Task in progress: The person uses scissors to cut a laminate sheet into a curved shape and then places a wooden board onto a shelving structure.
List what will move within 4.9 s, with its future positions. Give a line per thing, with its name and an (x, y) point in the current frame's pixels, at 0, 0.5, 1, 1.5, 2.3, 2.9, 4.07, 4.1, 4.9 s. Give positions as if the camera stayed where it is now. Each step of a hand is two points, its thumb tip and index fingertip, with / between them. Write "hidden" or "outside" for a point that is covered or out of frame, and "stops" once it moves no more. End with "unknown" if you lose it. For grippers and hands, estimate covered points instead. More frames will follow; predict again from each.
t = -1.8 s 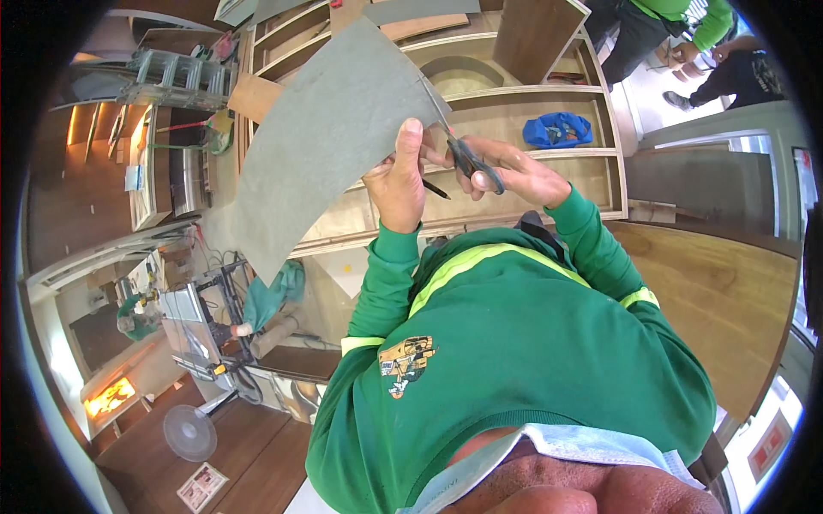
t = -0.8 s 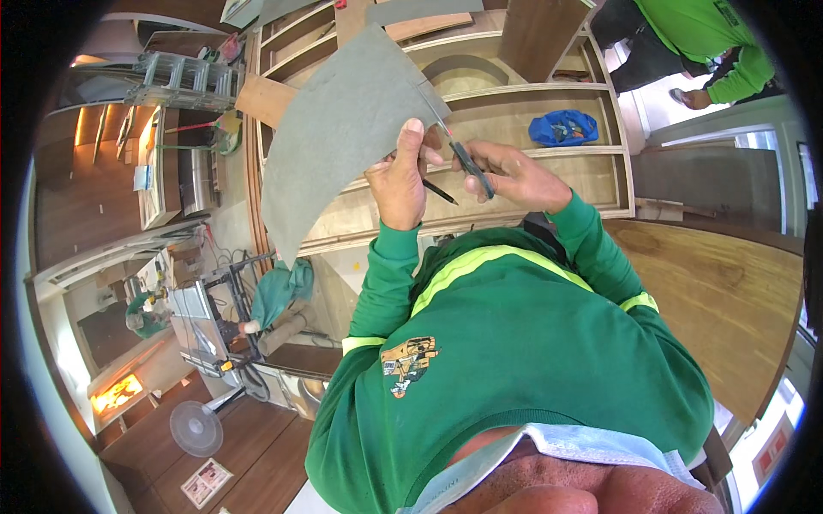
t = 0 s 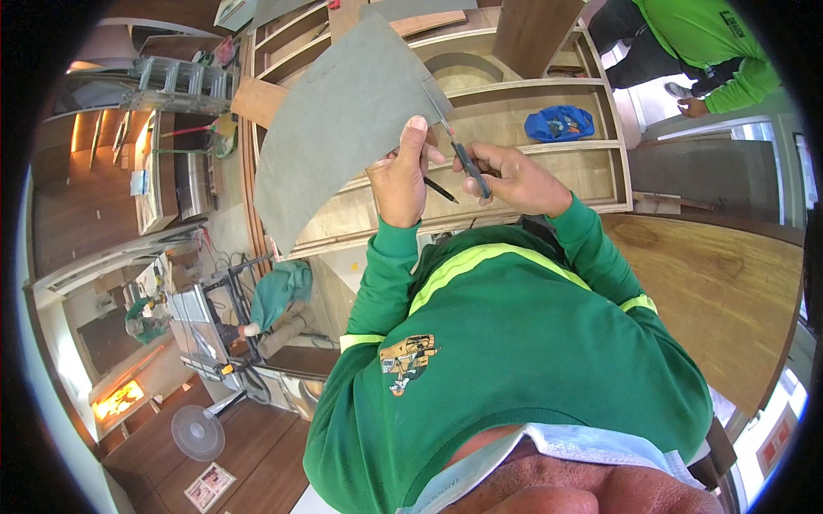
grey laminate sheet: (345, 126) (351, 122) (364, 121) (352, 114) (368, 117) (380, 111) (396, 111) stops
black-handled scissors: (457, 146) (462, 139) (464, 139) (468, 146) (476, 137) (476, 137) (486, 144) stops
black pencil: (440, 190) (446, 195) (449, 197) (450, 200) (457, 201) (458, 197) (466, 214) (466, 214) (467, 206)
left hand: (417, 120)/(427, 132) (431, 122)/(438, 137) (432, 124)/(436, 135) (440, 130)/(441, 140) (451, 131)/(452, 136) (451, 127)/(451, 129) (463, 136)/(470, 132) stops
right hand: (465, 186)/(457, 173) (466, 179)/(457, 163) (471, 177)/(464, 167) (471, 185)/(464, 169) (477, 172)/(469, 157) (479, 171)/(471, 158) (486, 174)/(474, 157) (486, 175)/(474, 157) (488, 173)/(481, 155)

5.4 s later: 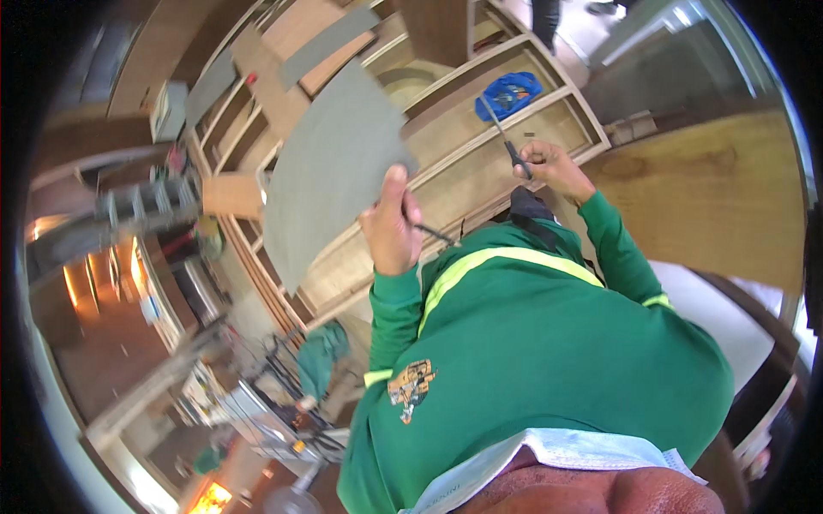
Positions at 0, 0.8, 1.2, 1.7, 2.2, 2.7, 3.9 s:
grey laminate sheet: (334, 161) (402, 167) (424, 178) (423, 169) (379, 161) (327, 222) (252, 265)
black-handled scissors: (508, 143) (537, 115) (536, 105) (534, 86) hidden hidden hidden
red-handled scissors: hidden (573, 51) (573, 51) (573, 51) (552, 111) (509, 211) (415, 213)
black pencil: (433, 233) (480, 229) (487, 238) (483, 244) (446, 261) (406, 309) (419, 291)
left hand: (395, 171)/(403, 176) (439, 207)/(443, 215) (449, 215)/(456, 224) (452, 217)/(449, 212) (425, 211)/(425, 205) (358, 260)/(373, 259) (365, 232)/(370, 225)
right hand: (516, 169)/(523, 164) (538, 122)/(542, 123) (527, 116)/(528, 117) (566, 110)/(567, 95) (585, 75)/(580, 70) (512, 226)/(514, 232) (438, 254)/(404, 212)

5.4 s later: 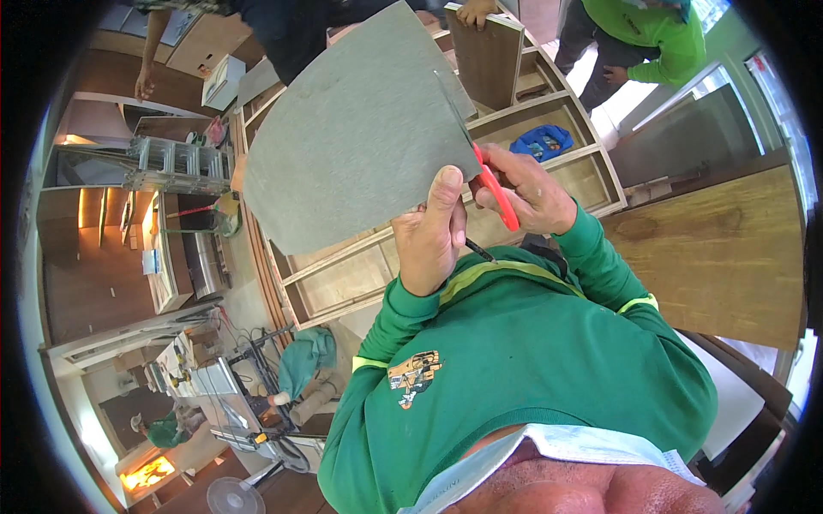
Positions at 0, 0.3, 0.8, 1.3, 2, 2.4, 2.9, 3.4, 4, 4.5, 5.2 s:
grey laminate sheet: (358, 135) (362, 134) (357, 135) (385, 137) (360, 145) (362, 145) (329, 147) (359, 134) (369, 127) (332, 130) (298, 150)
red-handled scissors: (480, 161) (485, 162) (482, 162) (493, 162) (489, 163) (487, 178) (520, 218) (508, 129) (513, 116) (499, 217) (523, 216)
black pencil: (477, 249) (484, 251) (483, 249) (489, 263) (484, 259) (474, 257) (421, 251) (441, 247) (452, 243) (396, 242) (342, 257)
left hand: (449, 171)/(459, 195) (453, 175)/(465, 179) (451, 176)/(466, 182) (468, 176)/(472, 203) (459, 181)/(469, 206) (453, 184)/(460, 194) (386, 183)/(392, 209) (396, 172)/(408, 178) (427, 172)/(436, 183) (388, 179)/(391, 191) (353, 202)/(355, 212)
right hand: (476, 198)/(469, 162) (480, 202)/(474, 168) (478, 201)/(474, 171) (490, 205)/(492, 164) (486, 207)/(483, 165) (484, 216)/(475, 184) (520, 247)/(510, 227) (456, 146)/(471, 112) (461, 146)/(474, 108) (516, 243)/(507, 228) (535, 236)/(512, 225)

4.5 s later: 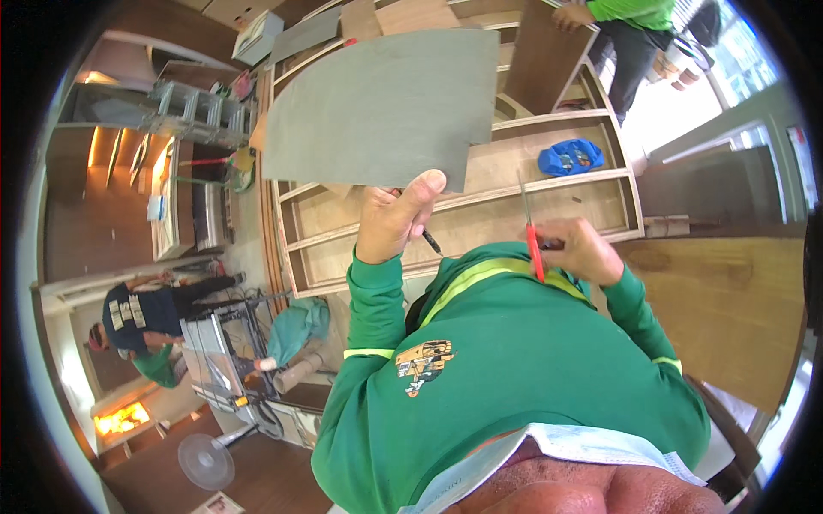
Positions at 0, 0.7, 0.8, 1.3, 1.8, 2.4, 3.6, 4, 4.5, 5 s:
grey laminate sheet: (383, 111) (341, 124) (351, 121) (358, 125) (368, 119) (401, 105) (442, 109) (446, 112) (459, 115) (479, 123)
red-handled scissors: (531, 231) (557, 235) (551, 247) (545, 244) (544, 231) (503, 219) (504, 200) (506, 202) (508, 203) (510, 216)
black pencil: (431, 242) (370, 246) (368, 247) (369, 249) (369, 241) (384, 225) (395, 211) (399, 213) stops
left hand: (435, 175)/(433, 187) (393, 191)/(390, 201) (387, 193)/(380, 206) (392, 195)/(382, 210) (402, 186)/(393, 203) (426, 174)/(388, 206) (452, 178)/(446, 165) (454, 180)/(446, 175) (460, 181)/(455, 170) (457, 188)/(449, 183)
right hand: (542, 259)/(536, 243) (563, 258)/(541, 241) (569, 255)/(534, 234) (558, 272)/(526, 235) (542, 256)/(522, 229) (512, 267)/(504, 225) (507, 243)/(498, 208) (507, 241)/(501, 208) (509, 246)/(503, 218) (509, 262)/(505, 227)

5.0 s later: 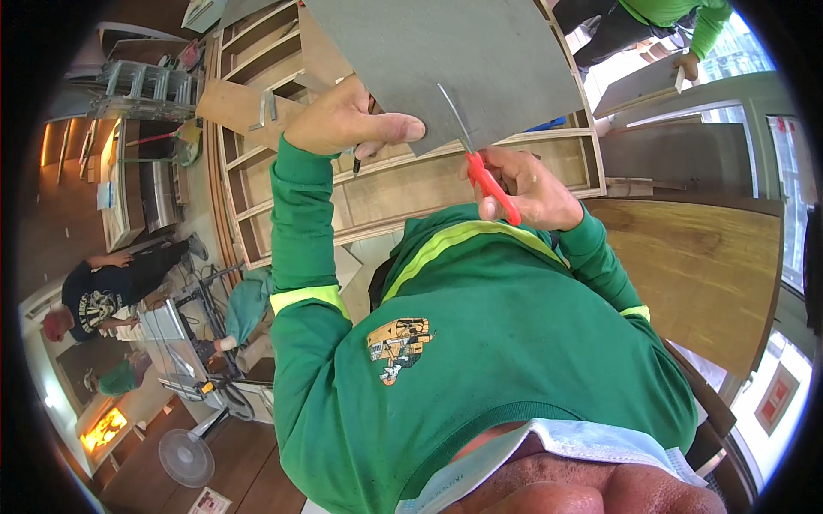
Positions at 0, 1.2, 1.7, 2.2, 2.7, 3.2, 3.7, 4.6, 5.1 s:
grey laminate sheet: (444, 62) (464, 62) (470, 63) (468, 63) (479, 7) (581, 92) (588, 87) (536, 68) (536, 68)
red-handled scissors: (476, 163) (493, 182) (493, 165) (491, 165) (536, 204) (574, 309) (582, 312) (592, 263) (466, 170)
black pencil: (356, 164) (375, 171) (377, 169) (379, 172) (435, 132) (516, 108) (530, 138) (445, 222) (280, 395)
left hand: (417, 131)/(407, 127) (443, 127)/(435, 119) (441, 124)/(424, 123) (442, 130)/(429, 125) (487, 105)/(483, 96) (549, 98)/(545, 92) (550, 111)/(546, 104) (467, 219)/(463, 214) (377, 465)/(337, 447)
right hand: (477, 213)/(469, 176) (494, 225)/(478, 197) (492, 212)/(477, 177) (485, 212)/(478, 175) (529, 222)/(529, 206) (572, 305)/(561, 313) (578, 308)/(575, 326) (582, 263)/(586, 271) (463, 186)/(474, 179)

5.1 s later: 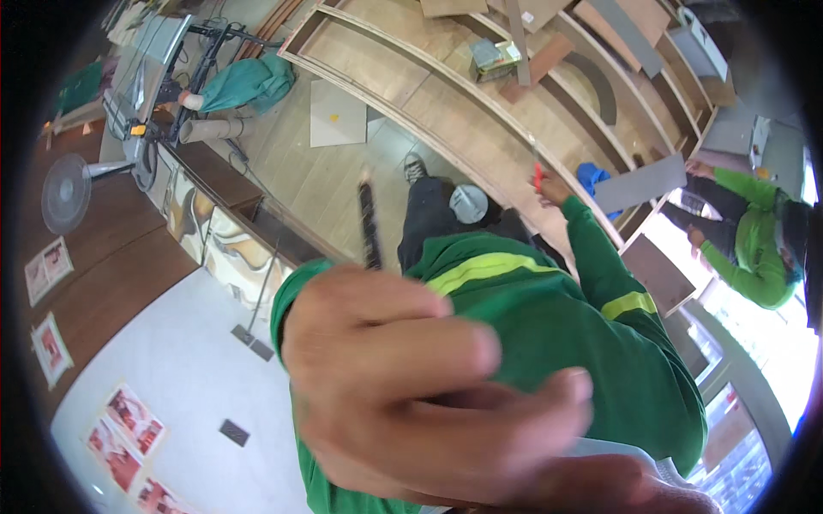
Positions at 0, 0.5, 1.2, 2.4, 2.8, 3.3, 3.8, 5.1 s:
red-handled scissors: (539, 172) (503, 157) (483, 151) (416, 116) (406, 137) (357, 174) (360, 172) (350, 117)
black pencil: (369, 224) (379, 282) (345, 289) hidden hidden (150, 52) hidden hidden
left hand: (580, 446)/(578, 412) (362, 247)/(366, 248) (319, 259)/(324, 259) (279, 150)/(282, 152) (268, 139)/(270, 147) (131, 57)/(140, 50) unknown
right hand: (527, 180)/(534, 183) (491, 163)/(511, 170) (478, 157)/(494, 166) (410, 129)/(413, 127) (401, 137)/(400, 149) (350, 170)/(356, 187) (350, 171)/(355, 188) (348, 113)/(347, 118)

